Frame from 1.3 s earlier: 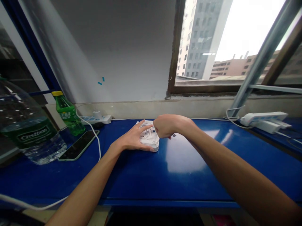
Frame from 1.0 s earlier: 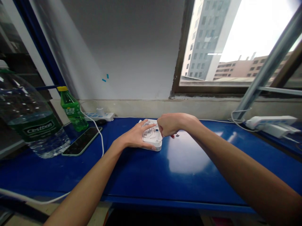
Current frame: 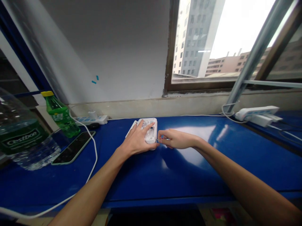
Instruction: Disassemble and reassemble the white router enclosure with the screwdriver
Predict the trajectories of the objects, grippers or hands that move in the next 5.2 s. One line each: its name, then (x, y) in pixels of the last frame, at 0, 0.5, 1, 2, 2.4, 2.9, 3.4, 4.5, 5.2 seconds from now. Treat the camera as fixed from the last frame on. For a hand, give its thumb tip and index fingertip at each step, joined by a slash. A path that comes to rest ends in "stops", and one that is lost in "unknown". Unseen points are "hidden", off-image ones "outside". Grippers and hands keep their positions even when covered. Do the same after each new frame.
white router cover: (148, 129) (146, 126) (148, 133) (147, 134) (144, 127) (137, 117) (130, 115) (132, 128) (133, 127)
white router base shell: (149, 141) (146, 142) (148, 143) (146, 149) stops
clear-handled screwdriver: (164, 139) (170, 137) (168, 135) (172, 142) stops
left hand: (158, 147)/(155, 123) (143, 141)/(148, 119) (149, 146)/(152, 124) (138, 148)/(145, 125) (138, 142)/(142, 115) (131, 115)/(131, 113) (126, 102)/(123, 104) (125, 115)/(123, 116) (129, 116)/(124, 116)
right hand: (160, 142)/(162, 144) (169, 141)/(167, 140) (168, 137)/(166, 136) (157, 148)/(151, 123) (156, 142)/(154, 120) (154, 128)/(151, 118) (150, 132)/(151, 114) (141, 124)/(140, 123) (144, 123)/(145, 125)

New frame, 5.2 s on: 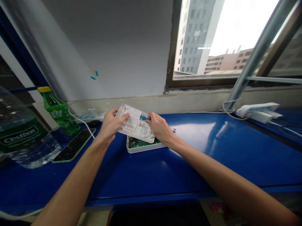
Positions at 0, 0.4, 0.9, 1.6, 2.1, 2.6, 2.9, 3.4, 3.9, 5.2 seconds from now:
white router cover: (135, 124) (135, 122) (136, 122) (125, 113) (156, 107) (193, 120) (189, 121) (187, 123) (187, 123) (192, 123)
white router base shell: (146, 148) (146, 148) (146, 148) (146, 148) (146, 148) (146, 148) (147, 142) (147, 139) (143, 137) (152, 141)
left hand: (131, 113)/(126, 112) (131, 112)/(125, 110) (131, 111)/(123, 111) (118, 107)/(109, 105) (144, 103)/(135, 96) (179, 125)/(171, 118) (179, 148)/(173, 123) (180, 141)/(173, 121) (178, 143)/(173, 123) (154, 123)/(158, 121)
right hand: (146, 120)/(148, 122) (146, 119)/(147, 121) (147, 119)/(147, 121) (159, 120)/(159, 112) (173, 102)/(168, 104) (204, 111)/(207, 112) (205, 119)/(203, 119) (202, 121)/(202, 119) (202, 121)/(202, 117) (173, 115)/(170, 116)

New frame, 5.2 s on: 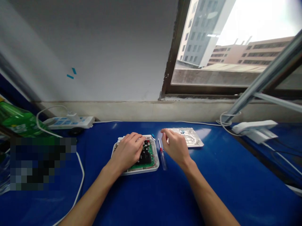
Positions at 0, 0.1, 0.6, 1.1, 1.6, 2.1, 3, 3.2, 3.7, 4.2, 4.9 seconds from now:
white router base shell: (138, 160) (139, 158) (140, 159) (139, 159) (139, 155) (140, 155) (135, 156) (135, 155) (138, 154) stops
clear-handled screwdriver: (162, 156) (162, 156) (162, 151) (162, 154) (165, 146) (170, 149) (160, 152) (162, 153) (165, 154) (171, 161) (169, 142)
left hand: (142, 142)/(147, 139) (143, 143)/(147, 139) (141, 142)/(144, 138) (139, 142)/(145, 135) (138, 143)/(144, 136) (141, 173)/(145, 136) (121, 146)/(124, 136) (122, 146)/(125, 136) (130, 167)/(134, 143) (130, 166)/(131, 143) (130, 166)/(130, 143)
right hand: (165, 134)/(161, 133) (165, 134)/(161, 133) (162, 146)/(164, 143) (157, 144)/(161, 142) (160, 133)/(161, 136) (167, 149)/(167, 153) (161, 150)/(162, 155) (163, 152)/(164, 156) (161, 153)/(163, 158) (170, 159)/(173, 162) (168, 140)/(170, 145)

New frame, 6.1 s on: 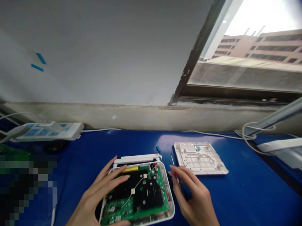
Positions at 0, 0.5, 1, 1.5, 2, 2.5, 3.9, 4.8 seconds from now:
white router base shell: (138, 196) (136, 202) outside outside outside stops
green circuit board: (135, 194) (134, 194) (134, 193) (134, 194) (132, 200) (132, 204) (125, 189) (129, 185)
clear-handled screwdriver: (176, 175) (179, 174) (175, 181) (176, 189) (175, 201) stops
left hand: (122, 217)/(125, 178) (121, 217)/(124, 180) (125, 220)/(126, 182) (122, 225)/(124, 184) (117, 224)/(120, 202) outside/(120, 225) (103, 210)/(93, 160) (106, 204)/(91, 147)
right hand: (175, 180)/(170, 168) (178, 178)/(173, 165) (172, 182)/(166, 176) (173, 182)/(166, 178) (164, 221)/(152, 205) (161, 218)/(148, 208) (159, 200)/(156, 177) (160, 220)/(158, 195)

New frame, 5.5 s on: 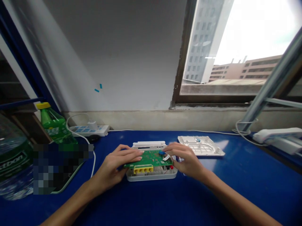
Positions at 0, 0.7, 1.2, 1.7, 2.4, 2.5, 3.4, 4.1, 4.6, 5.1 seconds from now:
white router base shell: (151, 171) (151, 171) (151, 171) (151, 171) (151, 171) (151, 171) (151, 171) (148, 164) (150, 165) (150, 166)
green circuit board: (149, 161) (151, 154) (146, 157) (146, 156) (149, 158) (148, 158) (150, 159) (149, 159) (149, 161) (150, 162)
left hand: (131, 162)/(144, 154) (136, 156)/(139, 150) (139, 148)/(137, 141) (139, 148)/(137, 142) (142, 151)/(139, 144) (141, 151)/(139, 144) (135, 148)/(132, 139) (133, 154)/(135, 147) (134, 154)/(135, 148) (133, 158)/(135, 150)
right hand: (173, 156)/(165, 158) (167, 155)/(165, 157) (163, 153)/(161, 140) (163, 154)/(159, 144) (159, 150)/(158, 145) (161, 149)/(160, 148) (165, 147)/(164, 150) (164, 148)/(163, 152) (164, 149)/(163, 153) (165, 151)/(165, 154)

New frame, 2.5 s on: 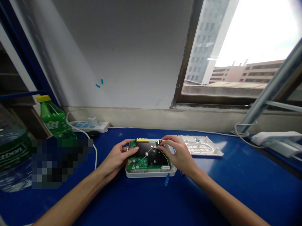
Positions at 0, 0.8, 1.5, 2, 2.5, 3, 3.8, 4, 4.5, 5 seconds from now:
green circuit board: (148, 155) (150, 156) (148, 156) (148, 158) (149, 159) stops
left hand: (141, 148)/(139, 141) (136, 144)/(132, 136) (133, 150)/(134, 144) (133, 151)/(134, 145) (133, 154)/(135, 147) (133, 156)/(137, 146) (134, 158)/(138, 146) (134, 159)/(138, 145) (135, 159)/(138, 144) (135, 155)/(137, 147)
right hand: (161, 146)/(160, 146) (165, 145)/(163, 148) (164, 146)/(163, 150) (164, 147)/(163, 150) (165, 149)/(164, 152) (165, 149)/(165, 151) (163, 152)/(163, 153) stops

